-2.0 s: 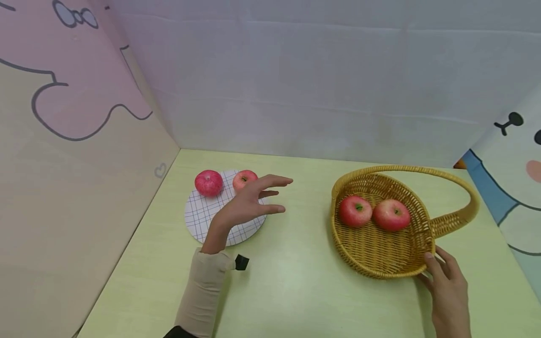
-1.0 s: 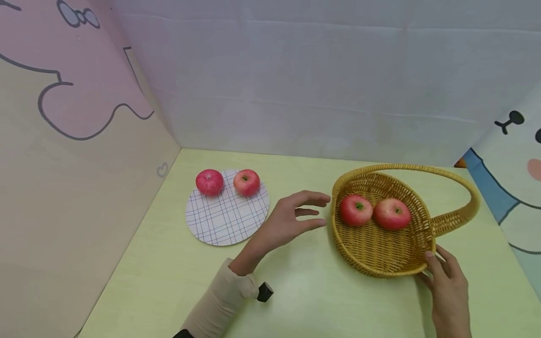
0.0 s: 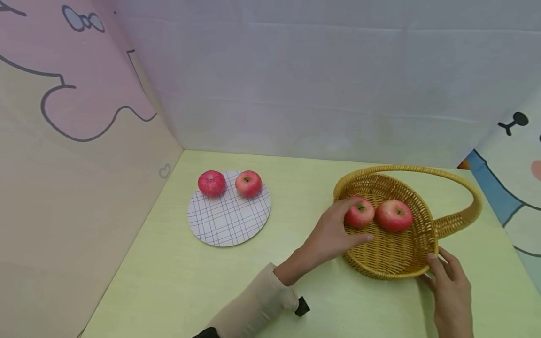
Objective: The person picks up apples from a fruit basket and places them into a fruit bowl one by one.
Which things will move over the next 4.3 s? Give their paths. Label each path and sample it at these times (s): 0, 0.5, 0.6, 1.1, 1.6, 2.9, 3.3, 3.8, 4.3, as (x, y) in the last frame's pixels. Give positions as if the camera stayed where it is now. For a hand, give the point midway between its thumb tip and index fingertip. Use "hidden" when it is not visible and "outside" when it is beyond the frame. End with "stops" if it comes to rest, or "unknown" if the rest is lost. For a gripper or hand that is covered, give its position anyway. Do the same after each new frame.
red apple: (359, 213) (359, 213) (359, 213) (362, 209) (363, 211) (365, 209) (366, 209) (371, 209) (371, 209)
left hand: (368, 218) (370, 210) (369, 210) (368, 206) (364, 206) (362, 205) (363, 206) (369, 207) (374, 211)

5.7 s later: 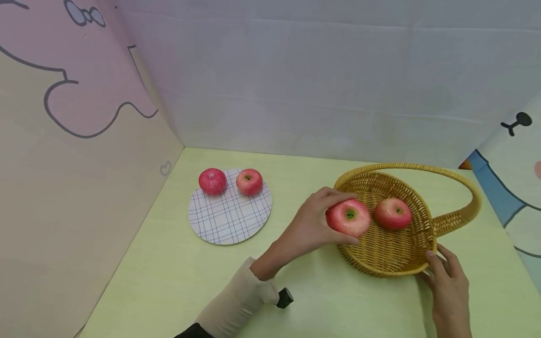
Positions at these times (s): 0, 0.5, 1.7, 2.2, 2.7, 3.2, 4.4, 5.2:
red apple: (349, 219) (325, 209) (263, 198) (238, 203) (220, 206) (216, 207) stops
left hand: (357, 220) (332, 210) (266, 193) (239, 198) (220, 201) (217, 202) (216, 203) (222, 192)

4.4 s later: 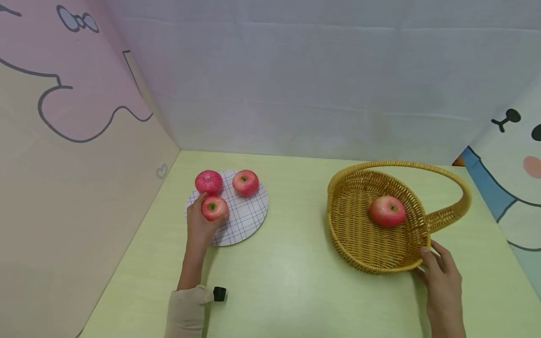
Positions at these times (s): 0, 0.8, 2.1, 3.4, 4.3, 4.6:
left hand: (213, 205) (218, 193) (296, 206) (370, 217) (389, 207) (389, 207)

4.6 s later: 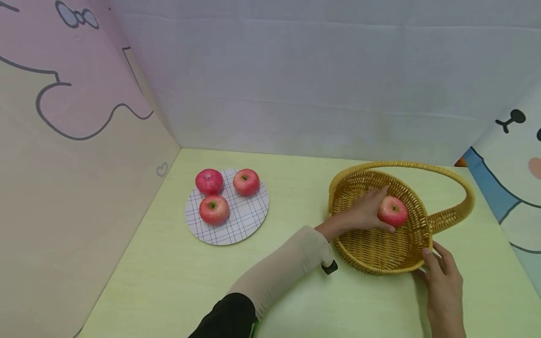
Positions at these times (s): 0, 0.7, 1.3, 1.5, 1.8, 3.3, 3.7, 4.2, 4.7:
red apple: (391, 212) (391, 212) (392, 213) (392, 213) (392, 215) (360, 230) (334, 224) (298, 208) (262, 200)
left hand: (391, 207) (390, 208) (392, 214) (392, 213) (392, 215) (356, 231) (332, 227) (296, 209) (260, 200)

